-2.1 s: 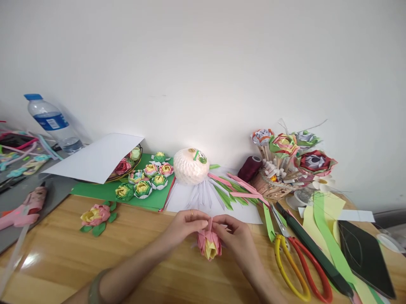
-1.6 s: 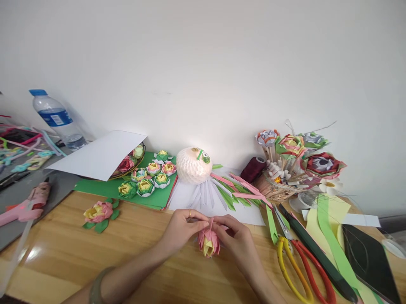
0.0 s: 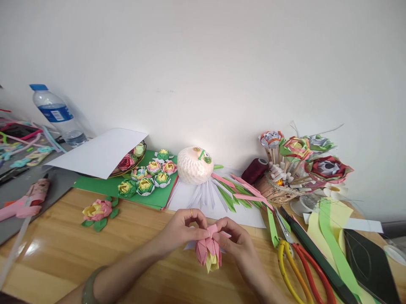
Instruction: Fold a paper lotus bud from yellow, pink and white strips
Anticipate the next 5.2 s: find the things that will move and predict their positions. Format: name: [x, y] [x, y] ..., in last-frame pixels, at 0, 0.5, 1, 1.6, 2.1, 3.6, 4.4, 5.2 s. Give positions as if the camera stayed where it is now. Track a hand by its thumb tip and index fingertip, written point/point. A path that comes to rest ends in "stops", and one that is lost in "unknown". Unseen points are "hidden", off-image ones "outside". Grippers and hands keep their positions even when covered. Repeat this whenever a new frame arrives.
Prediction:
pink, yellow and white paper lotus bud: [209, 251] [207, 251] [204, 256] [204, 249] [209, 245] [203, 234] [203, 231] [209, 247]
left hand: [213, 232]/[206, 232] [212, 236]/[208, 236] [210, 238]/[205, 237] [201, 230]/[205, 240] [206, 222]/[208, 222] [203, 218]/[200, 223] [201, 214]/[198, 219] [212, 232]/[214, 227]
right hand: [213, 232]/[215, 237] [208, 232]/[213, 240] [208, 235]/[210, 241] [208, 234]/[205, 239] [210, 226]/[213, 232] [217, 240]/[205, 231] [216, 246]/[204, 239] [215, 232]/[211, 227]

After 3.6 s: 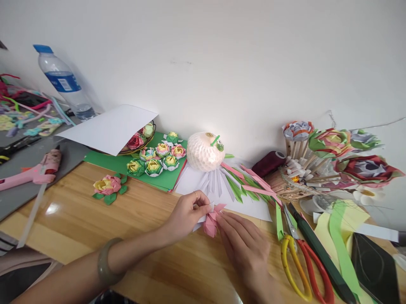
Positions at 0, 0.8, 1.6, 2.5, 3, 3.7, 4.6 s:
pink, yellow and white paper lotus bud: [211, 221] [212, 218] [217, 234] [222, 230] [215, 239] [220, 231] [219, 237]
left hand: [212, 206]/[208, 210] [211, 202]/[207, 206] [221, 220]/[223, 216] [215, 214]/[225, 212] [216, 219]/[222, 222] [216, 218]/[224, 220] [217, 225]/[217, 226]
right hand: [225, 229]/[215, 218] [224, 234]/[212, 226] [224, 220]/[221, 215] [233, 216]/[227, 216] [222, 223]/[221, 221] [227, 225]/[225, 223] [222, 222]/[226, 228]

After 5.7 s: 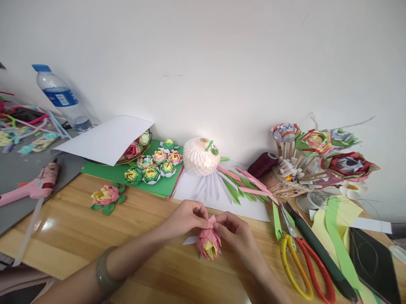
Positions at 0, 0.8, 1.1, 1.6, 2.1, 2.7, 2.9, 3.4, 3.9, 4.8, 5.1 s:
pink, yellow and white paper lotus bud: [209, 241] [208, 239] [209, 237] [210, 235] [211, 238] [214, 208] [215, 211] [216, 211] [216, 211] [212, 236] [215, 236]
left hand: [216, 225]/[207, 222] [215, 222]/[213, 219] [213, 221]/[213, 221] [210, 220]/[210, 221] [214, 220]/[216, 217] [209, 214]/[214, 218] [211, 216]/[215, 221] [208, 210]/[207, 214] [207, 204]/[202, 208] [214, 220]/[216, 215] [214, 224]/[225, 221]
right hand: [213, 222]/[212, 227] [213, 224]/[209, 228] [213, 223]/[210, 228] [214, 221]/[212, 228] [215, 222]/[209, 228] [227, 217]/[224, 214] [219, 217]/[219, 228] [220, 215]/[222, 227] [221, 214]/[221, 224] [216, 218]/[213, 219] [216, 217]/[213, 217]

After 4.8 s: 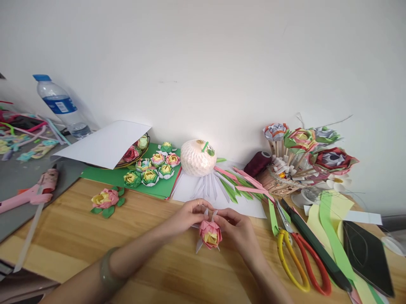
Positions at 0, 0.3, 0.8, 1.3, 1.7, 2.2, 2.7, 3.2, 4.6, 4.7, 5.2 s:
pink, yellow and white paper lotus bud: [211, 233] [214, 234] [213, 237] [207, 237] [208, 234] [210, 222] [207, 214] [207, 215] [207, 237] stops
left hand: [212, 218]/[214, 213] [212, 222]/[223, 218] [214, 222]/[211, 223] [209, 223]/[209, 222] [209, 220]/[210, 219] [219, 237]/[220, 210] [215, 221]/[213, 204] [217, 224]/[210, 204] [214, 222]/[209, 221] [214, 220]/[208, 220] [210, 221]/[207, 220]
right hand: [213, 215]/[211, 217] [214, 215]/[212, 215] [214, 218]/[217, 223] [211, 221]/[211, 223] [216, 222]/[208, 221] [225, 220]/[220, 221] [215, 213]/[219, 225] [214, 215]/[217, 226] [212, 223]/[212, 222] stops

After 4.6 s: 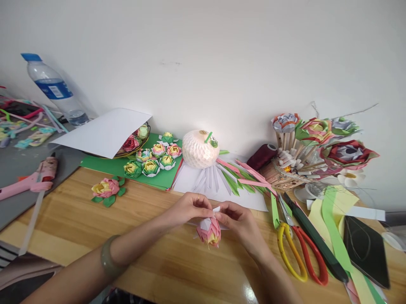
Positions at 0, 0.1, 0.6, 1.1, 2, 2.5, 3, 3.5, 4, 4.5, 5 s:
pink, yellow and white paper lotus bud: [209, 229] [207, 229] [206, 228] [212, 218] [207, 208] [206, 208] [214, 214] [210, 223] [208, 229] [205, 226] [211, 221]
left hand: [217, 214]/[211, 213] [216, 212]/[210, 212] [212, 213]/[208, 212] [218, 218]/[222, 216] [211, 214]/[210, 201] [213, 216]/[208, 199] [213, 208]/[222, 207] [218, 209]/[220, 213] [213, 215]/[210, 212] [211, 211]/[211, 210] [221, 216]/[226, 215]
right hand: [214, 215]/[214, 214] [214, 215]/[214, 215] [212, 213]/[213, 216] [220, 211]/[218, 214] [216, 208]/[219, 222] [214, 208]/[214, 222] [225, 204]/[219, 202] [215, 212]/[223, 209] [214, 214]/[215, 216] [212, 210]/[211, 215] [223, 214]/[216, 215]

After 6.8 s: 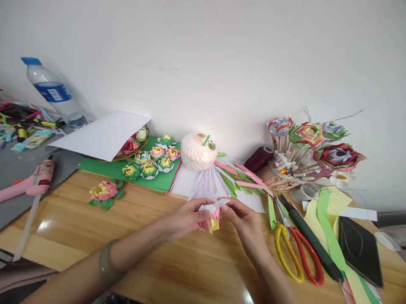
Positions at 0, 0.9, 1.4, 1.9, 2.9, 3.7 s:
pink, yellow and white paper lotus bud: [210, 217] [206, 227] [206, 230] [205, 231] [206, 205] [204, 203]
left hand: [212, 211]/[217, 206] [213, 212]/[209, 212] [212, 213]/[208, 211] [212, 214]/[206, 211] [210, 217]/[213, 190] [214, 224]/[210, 189]
right hand: [223, 206]/[218, 205] [213, 210]/[218, 216] [211, 213]/[216, 217] [208, 214]/[215, 219] [221, 208]/[219, 210] [209, 210]/[213, 223]

